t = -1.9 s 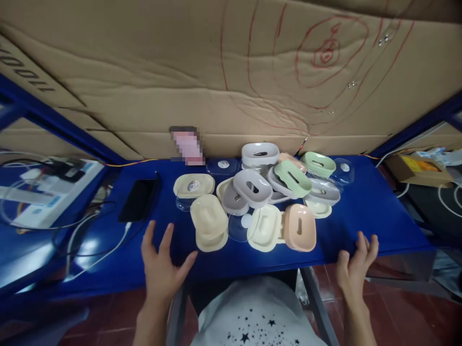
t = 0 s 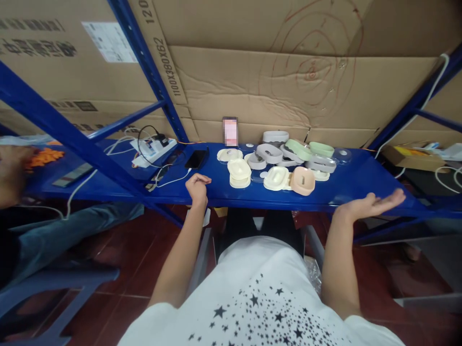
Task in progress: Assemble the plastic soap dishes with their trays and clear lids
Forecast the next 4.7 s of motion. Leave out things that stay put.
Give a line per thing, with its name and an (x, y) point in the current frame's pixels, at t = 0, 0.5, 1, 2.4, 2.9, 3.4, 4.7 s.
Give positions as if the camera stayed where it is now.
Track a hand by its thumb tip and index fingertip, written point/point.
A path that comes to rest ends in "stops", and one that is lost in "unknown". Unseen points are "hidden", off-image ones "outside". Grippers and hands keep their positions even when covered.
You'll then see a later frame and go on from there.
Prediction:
left hand: (210, 170)/(205, 167) (230, 143)/(227, 141) (289, 111)/(292, 122) (272, 91)/(279, 103) (264, 108)/(262, 111) unknown
right hand: (366, 195)/(385, 186) (310, 155)/(312, 163) (289, 93)/(275, 138) (270, 91)/(253, 101) unknown

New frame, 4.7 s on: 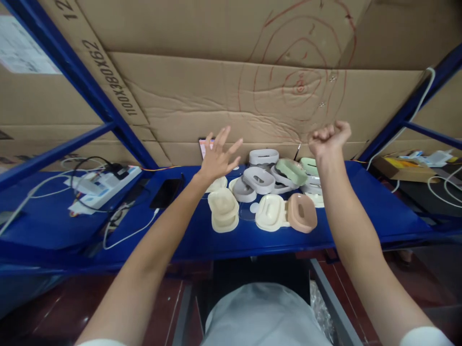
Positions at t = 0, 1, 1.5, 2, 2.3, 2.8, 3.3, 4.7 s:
cream soap tray: (223, 205) (223, 205) (223, 205) (223, 205) (223, 205) (223, 205) (226, 208) (241, 244)
left hand: (238, 160)/(243, 141) (193, 182)/(191, 199) (188, 181)/(186, 198) (204, 182)/(201, 197) (196, 180)/(192, 195) (204, 185)/(199, 198) (204, 185)/(201, 196) (233, 257)/(241, 243)

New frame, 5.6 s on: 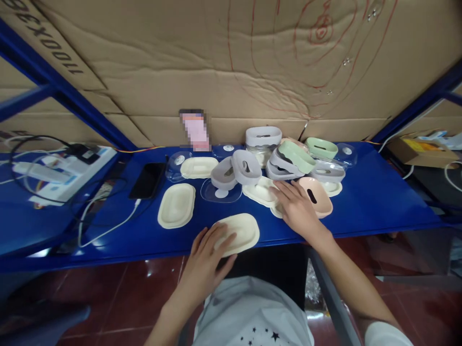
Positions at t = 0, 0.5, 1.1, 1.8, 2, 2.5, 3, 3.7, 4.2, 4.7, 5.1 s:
gray slotted soap dish: (246, 167) (248, 167) (232, 224) (234, 224) (233, 220) (235, 226) (236, 225) (234, 224) (233, 227) stops
clear lid with sticker: (221, 192) (221, 192) (221, 192) (221, 192) (221, 192) (221, 192) (221, 192) (220, 195) (218, 206) (228, 219) (234, 223)
left hand: (229, 250)/(236, 234) (225, 243)/(226, 222) (224, 243)/(229, 231) (224, 245)/(230, 236) (223, 241)/(230, 234) (226, 247)/(230, 240) (227, 247)/(233, 241) (211, 202)/(215, 200) (214, 213)/(216, 193) (218, 217)/(216, 195) (227, 249)/(231, 230)
right hand: (279, 199)/(269, 188) (247, 182)/(250, 174) (257, 240)/(244, 230) (253, 241)/(241, 229) (253, 238)/(242, 226) (254, 243)/(242, 235) (252, 243)/(241, 236) (253, 239)/(244, 219) (254, 223)/(239, 215) (247, 241)/(235, 214) (250, 242)/(238, 218)

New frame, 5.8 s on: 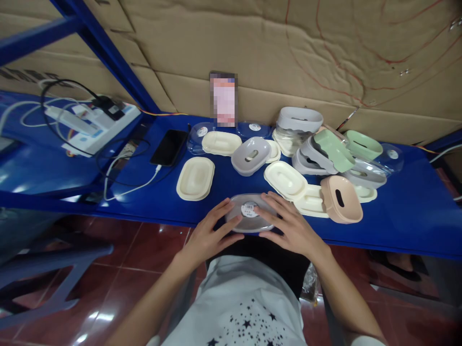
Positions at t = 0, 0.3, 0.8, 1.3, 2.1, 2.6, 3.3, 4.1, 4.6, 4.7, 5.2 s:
cream soap tray: (196, 179) (196, 179) (191, 179) (158, 187) (235, 197) (240, 209) (223, 206) (247, 209) stops
gray slotted soap dish: (250, 215) (247, 212) (231, 189) (218, 184) (206, 171) stops
clear lid with sticker: (250, 211) (247, 208) (230, 185) (217, 180) (200, 165) stops
cream soap tray: (285, 180) (285, 180) (285, 180) (285, 180) (271, 210) (292, 209) (284, 201) (288, 200) hidden hidden hidden
gray slotted soap dish: (251, 156) (251, 156) (251, 156) (251, 156) (251, 156) (251, 156) (251, 156) (270, 163) (287, 196) stops
left hand: (238, 232)/(243, 218) (234, 226)/(238, 212) (204, 205)/(200, 189) (159, 209)/(155, 202) (221, 221)/(225, 221) (226, 231)/(233, 231) (201, 219)/(212, 218) (258, 182)/(264, 173) (271, 214)/(281, 208) (272, 216)/(280, 210) (256, 164)/(261, 154)
right hand: (262, 233)/(253, 209) (261, 233)/(261, 204) (264, 225)/(256, 205) (231, 218)/(227, 195) (287, 234)/(267, 221) (299, 234)/(289, 220) (291, 223)/(284, 211) (304, 225)/(315, 202) (303, 216)/(298, 199) (302, 216)/(296, 200) (298, 220)/(297, 200)

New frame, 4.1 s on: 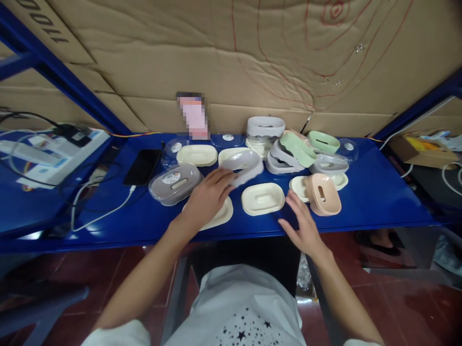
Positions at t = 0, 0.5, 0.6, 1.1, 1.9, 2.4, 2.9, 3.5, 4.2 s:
gray slotted soap dish: (242, 168) (262, 196) stops
clear lid with sticker: hidden hidden hidden hidden (264, 136) (253, 137) (254, 135) (255, 134) (265, 210)
light gray slotted soap dish: (266, 127) (266, 127) (266, 127) (266, 127) (267, 126) (255, 127) (260, 127) (255, 133) (255, 133)
left hand: (233, 187)/(238, 178) (250, 215)/(258, 208) (251, 216)/(258, 209) (232, 171)/(235, 161) (259, 143)/(261, 120) (244, 141)/(239, 128) (252, 135)/(241, 116) (243, 118)/(234, 132) (249, 189)/(245, 191)
right hand: (281, 219)/(285, 196) (280, 211)/(272, 197) (279, 211)/(271, 198) (276, 215)/(271, 198) (276, 215)/(272, 197) (276, 214)/(271, 197) (277, 213)/(272, 197) (277, 213)/(276, 191) (274, 223)/(298, 205)

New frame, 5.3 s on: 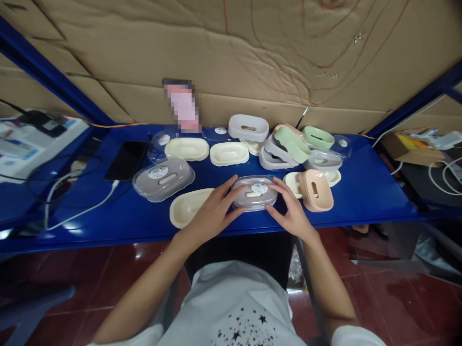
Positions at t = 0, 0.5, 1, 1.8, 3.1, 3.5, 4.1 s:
gray slotted soap dish: (254, 194) (254, 195) (213, 177) (151, 171) (140, 177) (152, 172) (128, 178)
clear lid with sticker: (256, 189) (256, 190) (213, 171) (149, 163) (137, 170) (150, 165) (125, 170)
left hand: (243, 208)/(247, 186) (246, 214)/(248, 189) (209, 194)/(199, 167) (159, 192)/(125, 156) (158, 203)/(90, 163) (169, 195)/(107, 163) (152, 201)/(73, 174)

